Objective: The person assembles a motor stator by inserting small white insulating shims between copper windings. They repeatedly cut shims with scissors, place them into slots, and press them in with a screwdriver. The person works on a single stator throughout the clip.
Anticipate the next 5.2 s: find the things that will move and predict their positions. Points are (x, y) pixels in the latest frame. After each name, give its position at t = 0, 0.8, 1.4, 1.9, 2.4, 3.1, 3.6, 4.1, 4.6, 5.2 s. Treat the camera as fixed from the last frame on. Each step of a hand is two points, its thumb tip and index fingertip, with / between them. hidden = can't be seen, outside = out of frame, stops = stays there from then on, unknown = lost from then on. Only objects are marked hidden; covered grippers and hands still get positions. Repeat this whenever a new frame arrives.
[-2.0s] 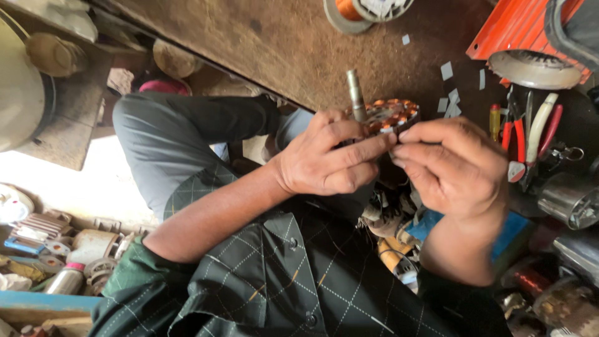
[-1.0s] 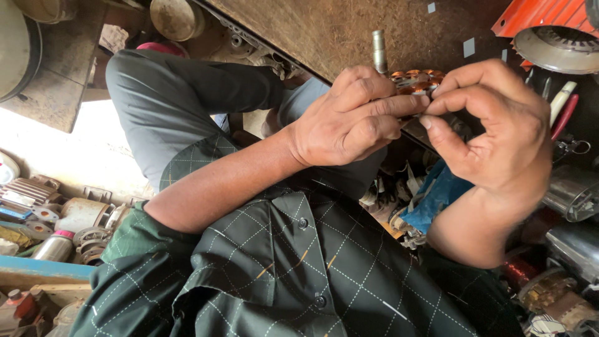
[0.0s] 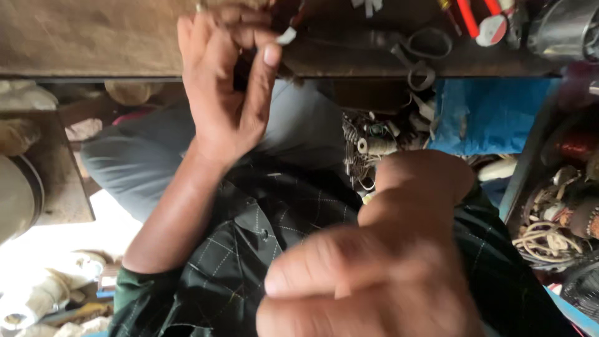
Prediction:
copper-wound motor stator with shaft: (267, 33) (259, 34) (260, 37) (245, 48) (244, 44) (243, 62) (226, 71) (241, 59) (231, 62) (218, 65)
large metal scissors: (391, 45) (391, 57) (316, 102) (317, 97) (360, 50) outside stops
small white insulating shim: (286, 36) (291, 52) (291, 45) (270, 52) (270, 82) hidden hidden (281, 58) (270, 59) (264, 62)
left hand: (275, 48)/(270, 49) (281, 65)/(272, 59) (278, 61)/(275, 51) (272, 62)/(265, 51) (262, 94)/(257, 82) (260, 121)/(254, 109) (262, 108)/(212, 66) (263, 81)/(214, 53) (259, 81)/(210, 53) (246, 90)/(208, 67)
right hand: (350, 331)/(344, 333) (416, 92)/(419, 71) (325, 178)/(323, 147) (318, 167)/(325, 146) (340, 101)/(363, 100) (268, 124)/(258, 129) (288, 75)/(288, 68) (284, 55)/(292, 53) (273, 63)/(278, 56) (267, 60)/(269, 64)

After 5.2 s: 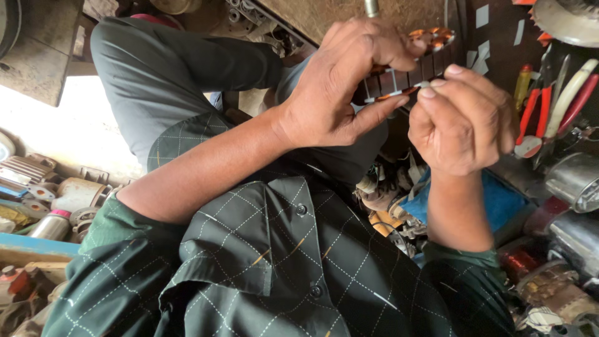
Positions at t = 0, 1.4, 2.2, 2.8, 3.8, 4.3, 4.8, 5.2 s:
copper-wound motor stator with shaft: (404, 67) (408, 71) (402, 76) (399, 82) (402, 85) (405, 85) (396, 93) (407, 96)
small white insulating shim: (424, 85) (426, 95) (425, 103) (413, 107) (411, 111) (411, 111) (402, 121) hidden
left hand: (402, 101)/(404, 66) (400, 110)/(395, 54) (397, 111)/(387, 70) (400, 126)/(387, 84) (397, 128)/(385, 99) (400, 124)/(387, 99) (394, 131)/(384, 92) (410, 133)/(410, 83)
right hand: (428, 85)/(428, 90) (427, 100)/(428, 102) (438, 122)/(451, 99) (416, 115)/(426, 102) (412, 117)/(428, 109) (414, 110)/(438, 100) (411, 129)/(424, 115) (513, 71)/(524, 66)

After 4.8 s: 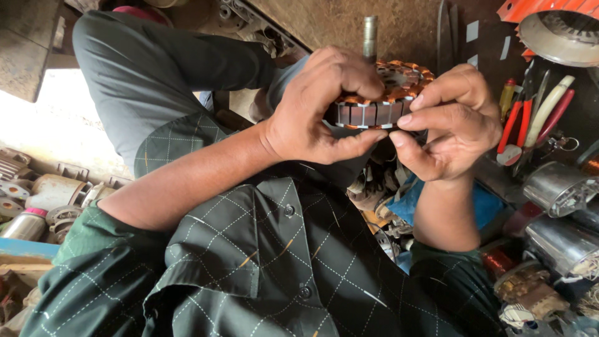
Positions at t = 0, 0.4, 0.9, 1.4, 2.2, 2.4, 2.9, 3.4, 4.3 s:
copper-wound motor stator with shaft: (382, 98) (392, 101) (398, 103) (385, 105) (382, 107) (385, 107) (386, 111) (388, 115) (392, 115)
yellow-handled screwdriver: (506, 99) (505, 106) (504, 110) (540, 113) (507, 87) (508, 88) (509, 93) (509, 103) (515, 100)
left hand: (379, 135)/(370, 97) (395, 136)/(395, 89) (400, 142)/(395, 97) (390, 147)/(388, 102) (387, 143)/(398, 99) (386, 143)/(397, 99) (388, 149)/(393, 108) (387, 152)/(397, 116) (393, 153)/(401, 119)
right hand: (395, 133)/(408, 120) (492, 78)/(501, 73) (491, 134)/(505, 121) (497, 116)/(525, 98) (450, 101)/(504, 71) (447, 101)/(504, 70) (444, 106)/(499, 78) (445, 116)/(495, 90) (451, 112)/(496, 85)

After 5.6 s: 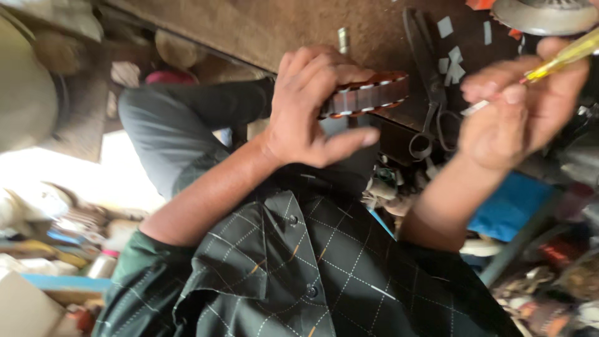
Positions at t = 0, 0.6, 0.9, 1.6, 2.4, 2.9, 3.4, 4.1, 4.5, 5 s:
copper-wound motor stator with shaft: (363, 94) (369, 98) (360, 95) (383, 75) (351, 80) (344, 72) (345, 74) (356, 72) (352, 65) (352, 62)
large metal scissors: (433, 86) (433, 86) (435, 100) (402, 25) stops
yellow-handled screwdriver: (548, 67) (495, 105) (493, 94) stops
small white insulating shim: hidden hidden hidden (452, 64) (375, 75) (374, 72) (373, 74) (360, 88) (358, 84) (358, 84)
left hand: (369, 136)/(361, 75) (379, 120)/(377, 73) (369, 117)/(357, 77) (386, 103)/(376, 57) (364, 122)/(347, 62) unknown
right hand: (509, 90)/(541, 52) (489, 125)/(504, 117) (426, 116)/(445, 111) (449, 85)/(466, 62) (371, 81)/(388, 97) (370, 83)/(385, 96) (373, 87)/(383, 100) (371, 105)/(376, 118) (372, 108)/(377, 115) (371, 103)/(379, 110)

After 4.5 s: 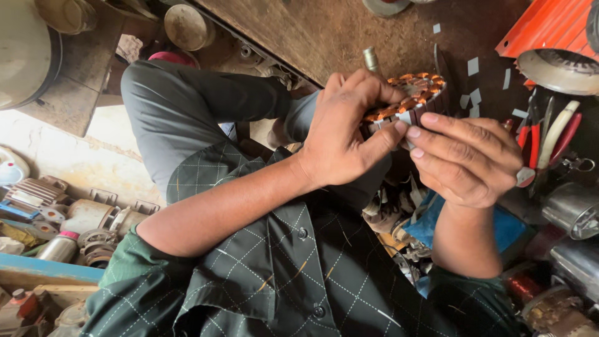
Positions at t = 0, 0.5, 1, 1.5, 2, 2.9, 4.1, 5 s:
copper-wound motor stator with shaft: (404, 101) (406, 98) (404, 99) (401, 102) (400, 104) (451, 104) (441, 104) (430, 101)
large metal scissors: (441, 64) (441, 64) (441, 64) (441, 64) (441, 64) (441, 64) (411, 150) (387, 148)
small white insulating shim: (405, 119) (405, 118) (409, 121) (406, 114) (405, 112) (438, 120) (458, 126) (465, 117)
left hand: (398, 132)/(397, 108) (397, 126)/(396, 102) (397, 128)/(394, 102) (399, 123)/(391, 100) (398, 122)/(391, 101) (447, 133)/(443, 122) (440, 127)/(438, 120) (452, 116)/(444, 114)
right hand: (415, 144)/(418, 151) (415, 139)/(422, 147) (426, 128)/(472, 96) (423, 126)/(448, 104) (419, 121)/(466, 104) (460, 122)/(474, 114) (402, 194)/(404, 189) (374, 207)/(359, 184)

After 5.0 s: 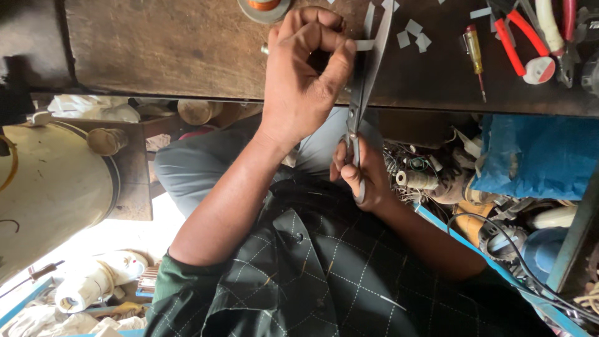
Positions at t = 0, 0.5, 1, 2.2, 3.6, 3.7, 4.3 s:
copper-wound motor stator with shaft: (323, 51) (319, 55) (318, 56) (319, 54) (298, 79) (295, 79) (300, 84)
large metal scissors: (356, 110) (355, 113) (354, 113) (413, 73) hidden hidden hidden
small white insulating shim: (364, 45) (360, 46) (360, 46) (341, 87) (354, 74) (359, 70) (326, 83)
left hand: (350, 52)/(346, 54) (351, 50)/(345, 52) (349, 51)/(342, 53) (332, 92)/(330, 91) (321, 113)/(295, 66) (319, 114)/(284, 55) (311, 113)/(298, 60)
right hand: (345, 172)/(340, 157) (341, 166)/(341, 157) (340, 168)/(340, 156) (429, 107)/(444, 81) (353, 77)/(365, 70) (358, 71)/(373, 62) (328, 84)/(336, 79)

